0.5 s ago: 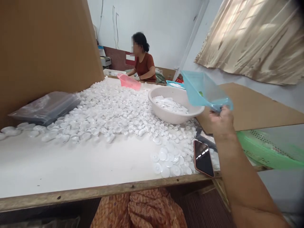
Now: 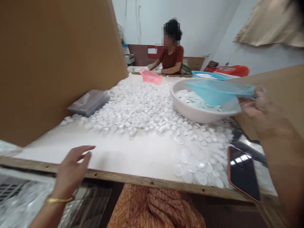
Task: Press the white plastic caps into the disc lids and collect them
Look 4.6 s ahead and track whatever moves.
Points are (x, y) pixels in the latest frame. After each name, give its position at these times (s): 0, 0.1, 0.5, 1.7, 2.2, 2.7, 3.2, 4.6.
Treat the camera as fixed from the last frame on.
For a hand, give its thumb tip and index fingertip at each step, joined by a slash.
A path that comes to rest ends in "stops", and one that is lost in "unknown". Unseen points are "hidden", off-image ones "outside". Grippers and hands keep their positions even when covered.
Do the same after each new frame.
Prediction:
blue plastic scoop: (219, 92) (214, 94) (191, 103) stops
small white plastic cap: hidden hidden hidden hidden (124, 141) (117, 146) (116, 153) (132, 163)
left hand: (88, 153)/(93, 149) (96, 150)/(99, 145) (124, 128)/(123, 120) (124, 138)/(125, 129) (121, 145)/(122, 139) (118, 149)/(121, 146) (116, 155)/(119, 149) (129, 139)/(129, 133)

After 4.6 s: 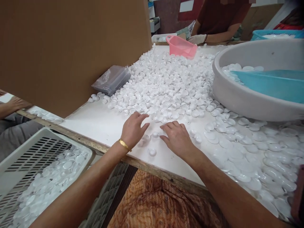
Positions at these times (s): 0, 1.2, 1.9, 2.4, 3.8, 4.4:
white plastic disc lid: hidden hidden hidden hidden (206, 155) (157, 120)
left hand: (149, 124)/(150, 118) (153, 123)/(153, 118) (158, 119)/(159, 120) (147, 119)/(149, 120) (164, 139)/(164, 126) (158, 120)/(156, 118)
right hand: (162, 135)/(161, 129) (163, 129)/(161, 130) (163, 137)/(163, 133) (169, 142)/(167, 133) (207, 157)/(206, 154) (163, 123)/(159, 122)

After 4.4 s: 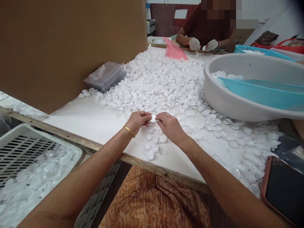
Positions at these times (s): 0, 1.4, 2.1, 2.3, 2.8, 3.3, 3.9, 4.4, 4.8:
white plastic disc lid: (153, 118) (153, 119) (153, 121) (140, 129) (130, 133) (121, 138) (121, 138) hidden hidden
white plastic disc lid: hidden hidden hidden hidden hidden (207, 153) (153, 127) (151, 128) (151, 128)
small white plastic cap: hidden hidden hidden hidden hidden (149, 132) (150, 127) (151, 124) (151, 124)
left hand: (153, 118)/(152, 116) (154, 120)/(153, 118) (156, 121)/(151, 119) (143, 128)/(137, 128) (155, 134)/(154, 134) (151, 131)/(152, 129) (151, 126)/(151, 127) stops
right hand: (158, 121)/(154, 120) (159, 126)/(154, 121) (156, 129)/(152, 122) (164, 123)/(159, 114) (207, 155)/(203, 154) (212, 154)/(205, 150) (153, 122)/(152, 120) (153, 126)/(152, 123) (152, 127)/(151, 124)

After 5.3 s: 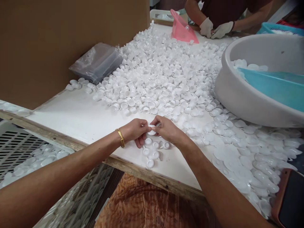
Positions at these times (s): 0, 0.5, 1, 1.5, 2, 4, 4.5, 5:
white plastic disc lid: (152, 131) (149, 121) (151, 137) (148, 151) (146, 154) (124, 131) stops
small white plastic cap: (152, 127) (152, 129) (152, 133) (146, 147) (143, 150) hidden hidden hidden
white plastic disc lid: hidden hidden hidden hidden hidden (170, 147) (148, 143) (152, 141)
left hand: (153, 129)/(149, 132) (151, 122)/(146, 128) (144, 140)/(153, 130) (138, 154)/(143, 143) (139, 157)/(143, 151) (166, 145)/(170, 147) (146, 141)/(151, 138) (148, 139)/(150, 137)
right hand: (152, 128)/(152, 126) (154, 122)/(154, 121) (152, 140)/(149, 133) (150, 151)/(141, 144) (146, 157)/(139, 151) unknown

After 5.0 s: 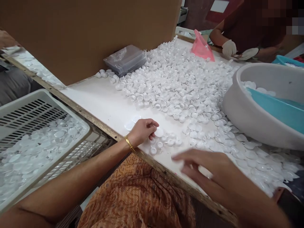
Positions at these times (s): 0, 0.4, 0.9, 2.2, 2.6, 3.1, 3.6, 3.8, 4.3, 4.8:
white plastic disc lid: (159, 132) (156, 132) (157, 131) (155, 133) (155, 132) hidden hidden hidden hidden (135, 123)
white plastic disc lid: hidden hidden hidden hidden hidden hidden hidden (213, 173) (205, 167) (175, 131)
left hand: (155, 129)/(158, 128) (155, 130)/(157, 129) (157, 131)/(157, 131) (160, 130)/(158, 131) (158, 130)/(157, 129) (177, 118)/(183, 108) (174, 117)/(178, 107) (162, 110)/(163, 100) (156, 124)/(160, 120) (170, 124)/(173, 123)
right hand: (182, 164)/(175, 155) (160, 142)/(157, 135) (157, 144)/(156, 134) (156, 141)/(155, 134) (159, 144)/(155, 134) (186, 130)/(184, 120) (221, 126)/(213, 120) (213, 168)/(211, 164) (208, 163)/(207, 168) (179, 129)/(178, 129)

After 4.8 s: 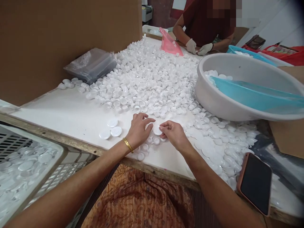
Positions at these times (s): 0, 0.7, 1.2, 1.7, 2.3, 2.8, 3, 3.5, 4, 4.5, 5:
white plastic disc lid: (158, 129) (160, 129) (160, 131) hidden hidden hidden hidden (127, 126) stops
white plastic disc lid: hidden hidden hidden (208, 153) (201, 159) (155, 140) (150, 133) (152, 140) (156, 138) (157, 139) (158, 139)
left hand: (151, 124)/(155, 121) (161, 118)/(167, 107) (164, 117)/(170, 107) (146, 112)/(147, 102) (147, 121)/(150, 113) (142, 119)/(145, 111) (142, 118)/(145, 111) (155, 123)/(160, 116) (158, 128)/(167, 117) (162, 126)/(168, 115) (168, 119)/(173, 109)
right hand: (161, 127)/(160, 127) (161, 130)/(158, 130) (162, 131)/(158, 131) (205, 150)/(204, 151) (202, 161)/(199, 156) (158, 136)/(159, 138) (155, 133)/(155, 134) (158, 146)/(153, 148) (156, 139)/(158, 139) (156, 138)/(159, 138) (157, 139)/(158, 140)

